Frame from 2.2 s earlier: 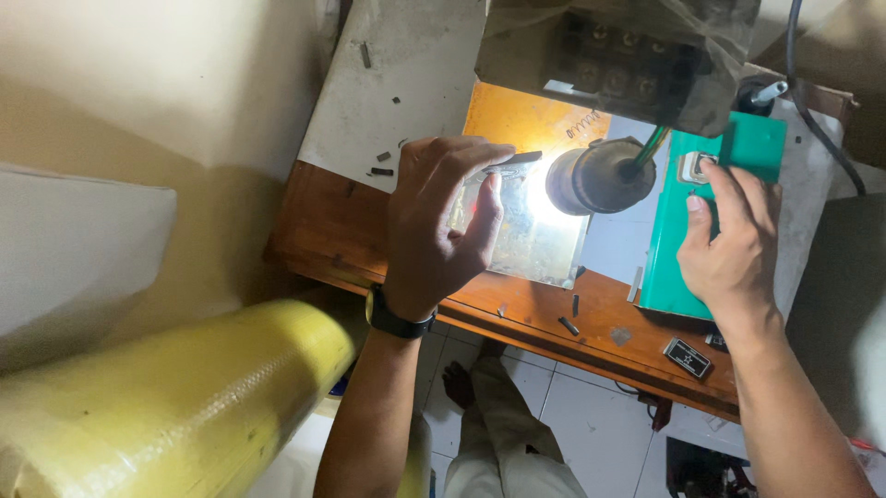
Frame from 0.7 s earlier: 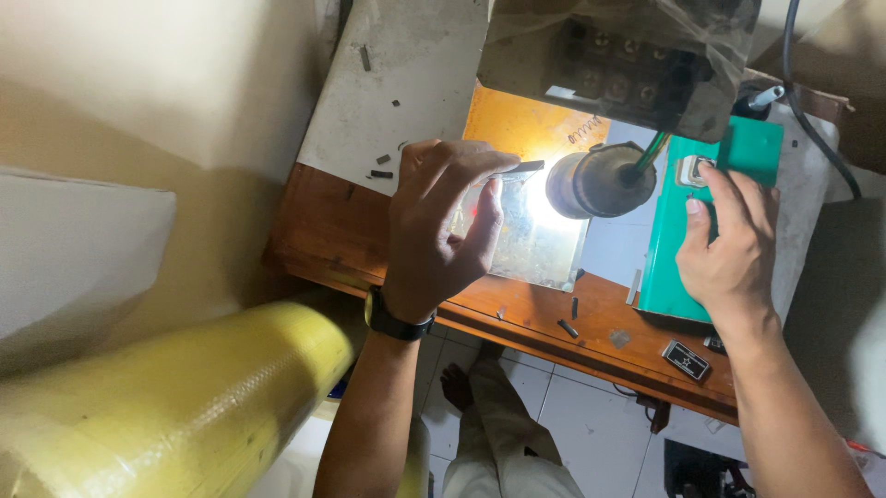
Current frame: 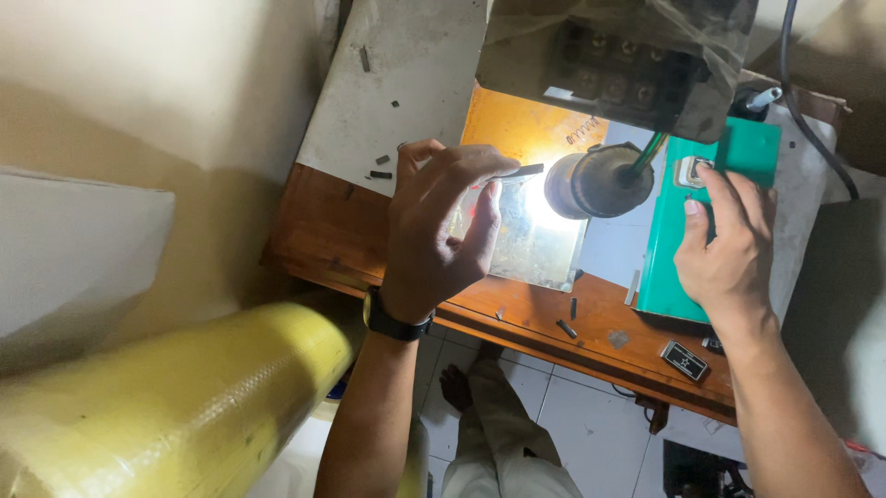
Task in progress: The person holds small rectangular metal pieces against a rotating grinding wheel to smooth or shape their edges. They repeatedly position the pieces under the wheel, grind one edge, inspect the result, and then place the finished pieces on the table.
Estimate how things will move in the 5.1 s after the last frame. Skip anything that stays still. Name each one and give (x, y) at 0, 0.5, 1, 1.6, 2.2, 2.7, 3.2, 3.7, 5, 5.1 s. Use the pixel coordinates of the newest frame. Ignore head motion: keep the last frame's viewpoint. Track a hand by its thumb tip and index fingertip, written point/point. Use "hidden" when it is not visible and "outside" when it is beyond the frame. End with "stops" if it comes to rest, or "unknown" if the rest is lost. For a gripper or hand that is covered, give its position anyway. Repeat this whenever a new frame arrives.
black rectangular plate with logo: (509, 173) (511, 175) (512, 177) (514, 179) (515, 181) (516, 183) (517, 184) (515, 186) stops
left hand: (483, 184)/(511, 169) (484, 186)/(511, 172) (484, 185)/(511, 178) (480, 188)/(511, 183) (481, 190)/(512, 183) (481, 189)/(513, 185) (480, 189)/(515, 185) (480, 187)/(513, 184) (472, 197)/(514, 191) (471, 197)/(516, 191)

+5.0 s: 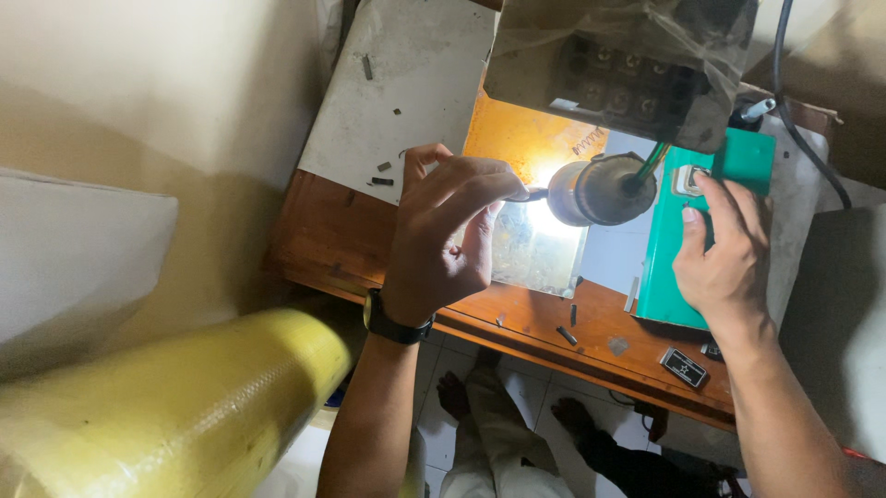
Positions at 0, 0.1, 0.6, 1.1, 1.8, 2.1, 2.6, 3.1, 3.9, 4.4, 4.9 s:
black rectangular plate with logo: (515, 198) (515, 198) (515, 200) (515, 201) (518, 202) (517, 204) (517, 205) (517, 207) (517, 211) (492, 200) (476, 256)
left hand: (475, 204)/(517, 198) (474, 204)/(519, 198) (470, 208)/(517, 198) (471, 206)/(515, 200) (470, 208)/(517, 201) (469, 209)/(519, 203) (472, 209)/(520, 205) (477, 210)/(523, 210) (464, 220)/(520, 216) (478, 202)/(494, 188) (471, 265)/(472, 236)
right hand: (696, 208)/(699, 176) (696, 207)/(698, 175) (697, 205)/(698, 176) (696, 207)/(699, 175) (697, 208)/(700, 176) (696, 208)/(698, 177) (697, 208)/(700, 178) (697, 209)/(700, 177) (696, 208)/(699, 176) (692, 208)/(701, 175) (700, 254)/(694, 236)

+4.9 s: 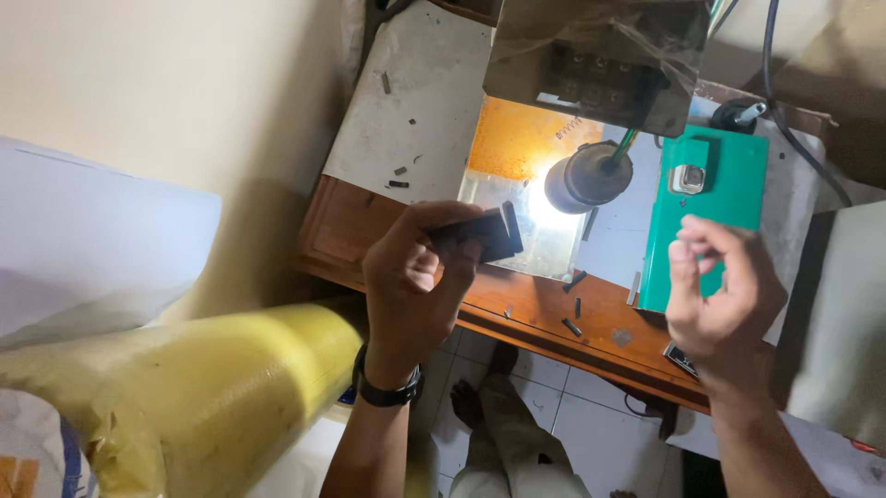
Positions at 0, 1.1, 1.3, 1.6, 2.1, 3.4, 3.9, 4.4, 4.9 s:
black rectangular plate with logo: (479, 235) (524, 318) (523, 326) (519, 327) (513, 326) (550, 327) (542, 301) (524, 292) (500, 282)
thin dark offcut strip: hidden (586, 297) (585, 301) (582, 300) (625, 308) hidden hidden (615, 305) (615, 305)
left hand: (475, 244)/(475, 217) (557, 338)/(523, 276) (565, 339)/(515, 284) (561, 339)/(505, 283) (554, 338)/(501, 284) (561, 386)/(511, 260) (563, 356)/(493, 281) (513, 331)/(487, 284) (517, 298)/(480, 258)
right hand: (689, 243)/(684, 226) (582, 324)/(558, 303) (581, 328)/(558, 317) (580, 328)/(550, 321) (613, 334)/(589, 326) (595, 327)/(580, 300) (568, 334)/(583, 302) (536, 336)/(553, 318) (557, 337)/(558, 318)

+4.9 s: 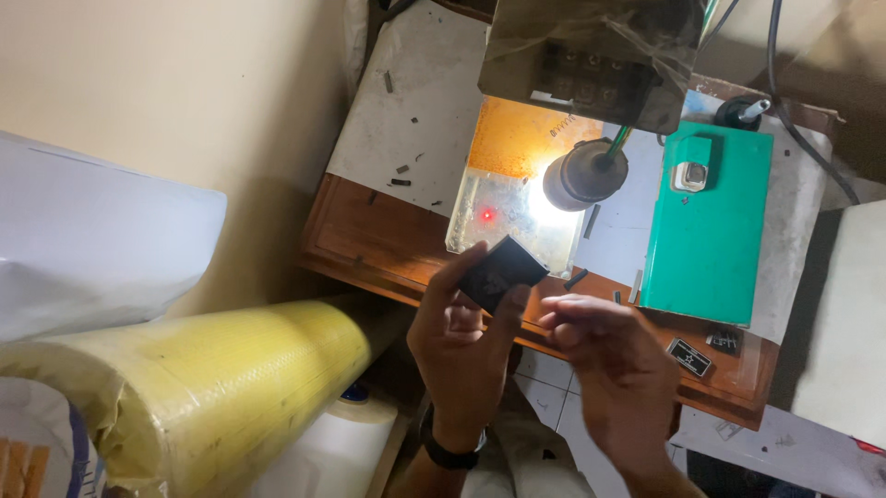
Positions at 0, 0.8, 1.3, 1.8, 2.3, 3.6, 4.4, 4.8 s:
black rectangular plate with logo: (501, 275) (483, 148) (496, 156) (500, 160) (506, 162) (512, 164) stops
left hand: (518, 290)/(482, 251) (490, 160)/(471, 114) (501, 166)/(495, 127) (501, 172)/(505, 138) (506, 175)/(509, 144) (511, 179)/(516, 152) stops
right hand: (558, 330)/(559, 311) (683, 224)/(707, 187) (684, 200)/(700, 171) (687, 198)/(697, 176) stops

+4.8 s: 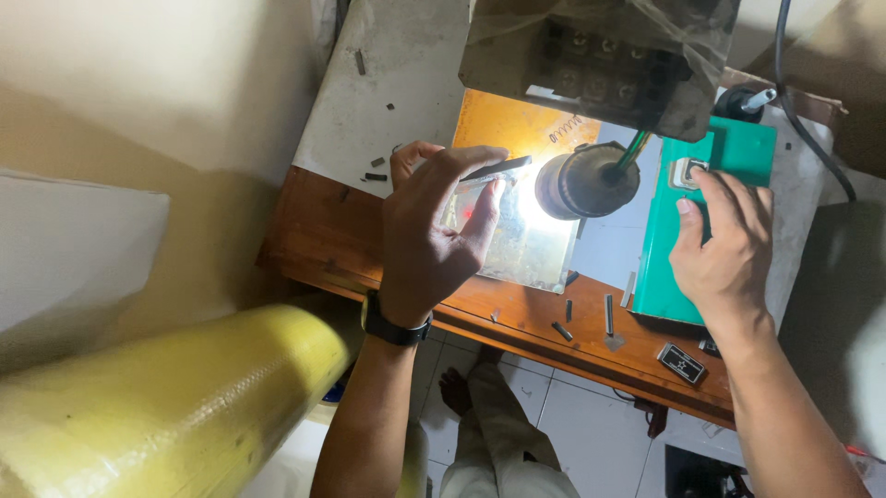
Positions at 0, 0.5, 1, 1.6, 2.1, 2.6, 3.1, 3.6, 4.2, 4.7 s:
left hand: (496, 182)/(499, 159) (497, 180)/(503, 161) (495, 184)/(500, 158) (495, 186)/(497, 166) (497, 187)/(500, 167) (494, 187)/(502, 169) (493, 189)/(503, 173) stops

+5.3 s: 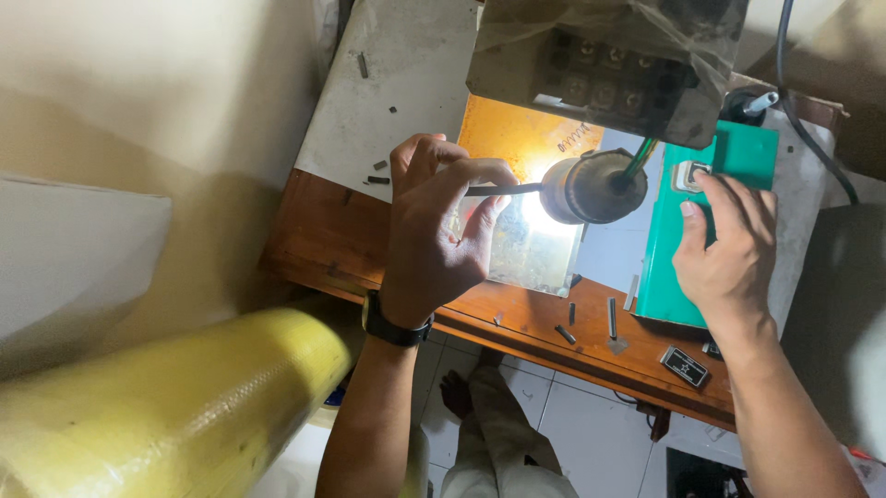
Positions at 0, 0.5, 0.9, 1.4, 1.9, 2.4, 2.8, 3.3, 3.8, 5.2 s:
black rectangular plate with logo: (503, 190) (502, 191) (501, 191) (501, 192) (501, 194) (500, 198) (499, 200) (490, 196) (441, 213) outside
left hand: (494, 197)/(506, 181) (494, 199)/(506, 182) (494, 198)/(506, 184) (492, 197)/(506, 183) (490, 197)/(506, 186) (488, 198)/(507, 190) (486, 203)/(512, 194) (488, 208)/(500, 192) (459, 224)/(423, 163) outside/(677, 356)
right hand: (693, 199)/(696, 176) (694, 200)/(696, 177) (693, 199)/(697, 176) (693, 199)/(697, 176) (693, 199)/(697, 176) (693, 198)/(696, 176) (693, 199)/(697, 176) (691, 199)/(698, 175) (688, 202)/(703, 169) outside

